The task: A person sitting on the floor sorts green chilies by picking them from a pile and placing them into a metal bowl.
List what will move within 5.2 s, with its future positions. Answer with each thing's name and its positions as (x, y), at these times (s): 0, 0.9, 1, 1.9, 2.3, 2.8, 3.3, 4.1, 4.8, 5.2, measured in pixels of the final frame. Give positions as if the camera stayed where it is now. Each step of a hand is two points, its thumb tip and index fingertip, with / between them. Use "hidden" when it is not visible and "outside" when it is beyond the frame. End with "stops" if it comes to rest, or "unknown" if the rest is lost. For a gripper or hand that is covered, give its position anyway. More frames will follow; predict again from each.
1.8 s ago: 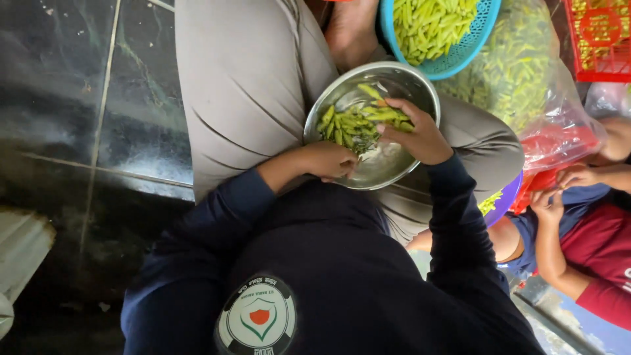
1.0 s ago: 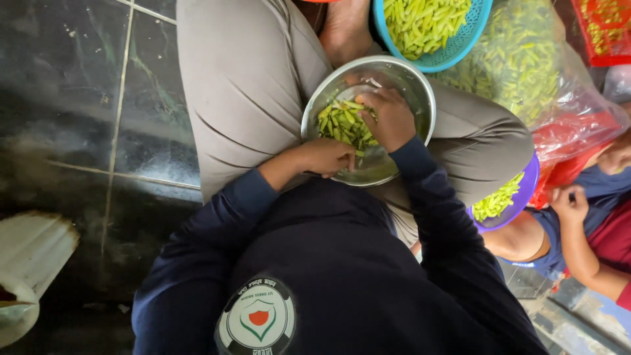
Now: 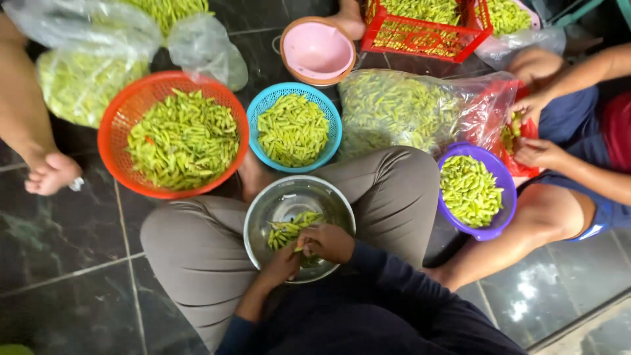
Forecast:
left hand: (296, 253)/(301, 240) (299, 255)/(310, 247) (300, 256)/(312, 248) (300, 254)/(304, 259) (306, 257)/(310, 265) (306, 250)/(319, 243) (303, 247)/(313, 239) (300, 251)/(315, 242) (302, 251)/(311, 236) (303, 257)/(315, 244)
right hand: (305, 245)/(296, 237) (314, 255)/(317, 257) (314, 253)/(321, 257) (328, 224)/(320, 221) (311, 213)/(309, 207) (326, 231)/(323, 226) (314, 245)/(310, 238) (294, 213)/(292, 210) (311, 242)/(307, 240) (312, 246)/(309, 242)

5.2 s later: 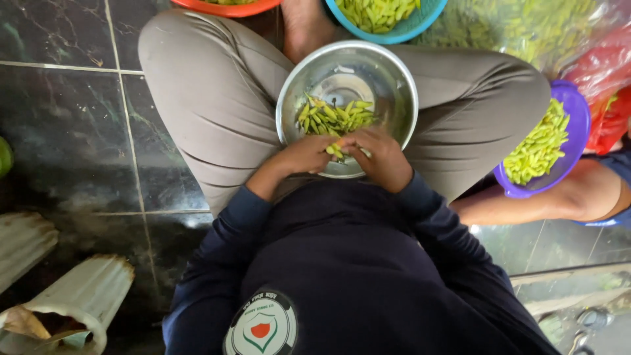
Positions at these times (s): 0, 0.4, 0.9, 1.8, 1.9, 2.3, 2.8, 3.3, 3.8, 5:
left hand: (324, 154)/(341, 143) (325, 158)/(331, 165) (326, 158)/(334, 164) (324, 154)/(342, 145) (326, 154)/(339, 157) (326, 155)/(340, 143) (324, 153)/(342, 142) (324, 150)/(342, 134) (326, 150)/(343, 130) (327, 155)/(343, 141)
right hand: (344, 150)/(341, 144) (343, 155)/(350, 156) (352, 129)/(353, 117) (348, 148)/(349, 140) (345, 149)/(345, 143) (342, 151)/(338, 145) (346, 147)/(358, 138) (342, 122)/(340, 111) (358, 149)/(360, 143) (360, 135)/(364, 131)

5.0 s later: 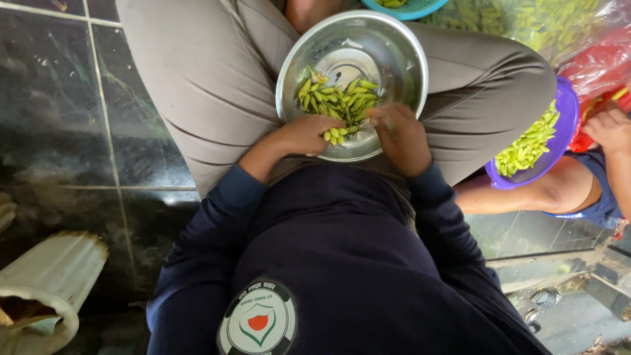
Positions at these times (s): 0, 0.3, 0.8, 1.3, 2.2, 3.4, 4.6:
handful of green chilies: (335, 135) (335, 136) (336, 133) (353, 119) hidden hidden hidden
left hand: (327, 137)/(344, 124) (323, 136)/(343, 121) (329, 139)/(331, 141) (331, 133)/(349, 122) (334, 141)/(337, 148) (327, 149)/(329, 156) (331, 138)/(343, 139)
right hand: (367, 119)/(371, 116) (360, 90)/(356, 75) (328, 146)/(331, 116) (340, 130)/(348, 111) (360, 108)/(360, 93) (346, 151)/(348, 151) (363, 131)/(363, 124)

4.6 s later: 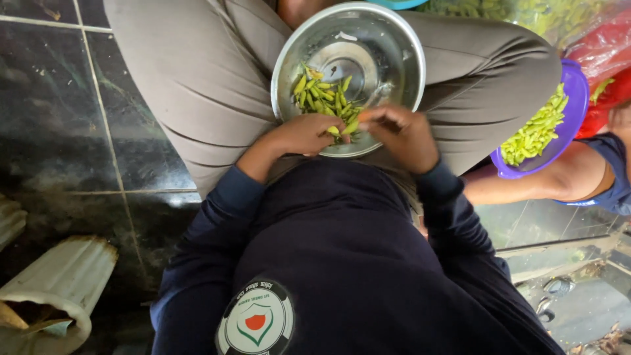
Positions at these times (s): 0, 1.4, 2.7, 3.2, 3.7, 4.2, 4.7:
left hand: (331, 137)/(343, 137) (328, 141)/(330, 152) (323, 135)/(336, 141) (324, 135)/(340, 127) (329, 134)/(329, 143) stops
right hand: (361, 129)/(362, 122) (358, 108)/(355, 97) (329, 134)/(325, 131) (330, 135)/(329, 133) (336, 126)/(344, 113) (333, 91)/(330, 89) (336, 138)/(323, 136)

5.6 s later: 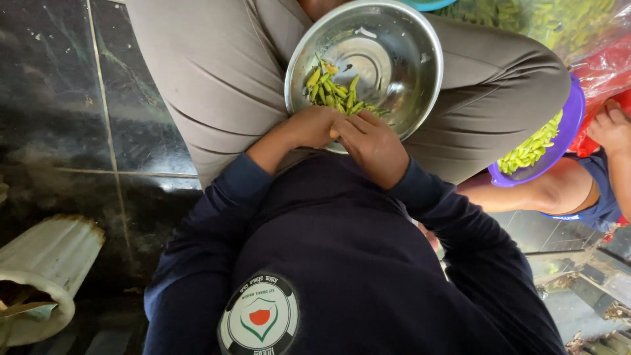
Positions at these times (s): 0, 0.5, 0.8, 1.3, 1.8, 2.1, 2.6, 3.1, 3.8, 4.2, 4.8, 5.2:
handful of green chilies: (336, 126) (336, 125) (336, 134) (342, 131) (351, 128) (358, 116) (359, 119) (362, 140) hidden hidden hidden hidden
left hand: (338, 126)/(338, 134) (336, 126)/(343, 119) (332, 136)/(341, 139) (338, 133)/(339, 140) (344, 126)/(349, 106) (359, 119)/(364, 107) (360, 121)/(395, 78) (329, 126)/(351, 71) (322, 108)/(330, 65) (323, 108)/(332, 68) (324, 111)/(332, 73) (327, 117)/(329, 70)
right hand: (334, 129)/(335, 131) (345, 125)/(339, 119) (345, 129)/(345, 134) (366, 118)/(365, 92) (377, 92)/(342, 93) (380, 93)/(349, 87) (372, 96)/(352, 95) (341, 140)/(342, 125) (456, 42)/(468, 9) (360, 107)/(351, 96) (349, 119)/(353, 109) (338, 124)/(338, 115)

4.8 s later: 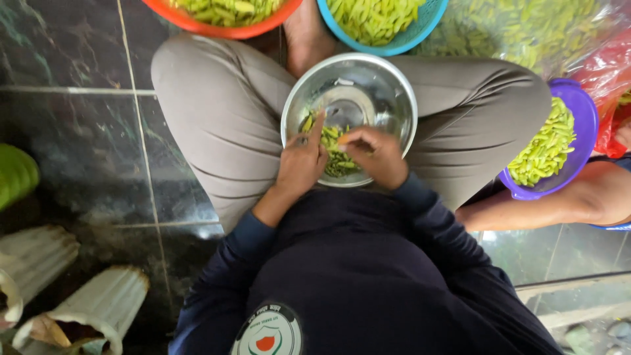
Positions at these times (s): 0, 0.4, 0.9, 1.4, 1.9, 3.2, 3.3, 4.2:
right hand: (339, 150)/(341, 141) (329, 156)/(328, 149) (331, 156)/(329, 149) (327, 160)/(334, 156) (327, 168)/(337, 163) (387, 81)/(382, 69) (357, 128)/(362, 106) (362, 143)/(361, 131)

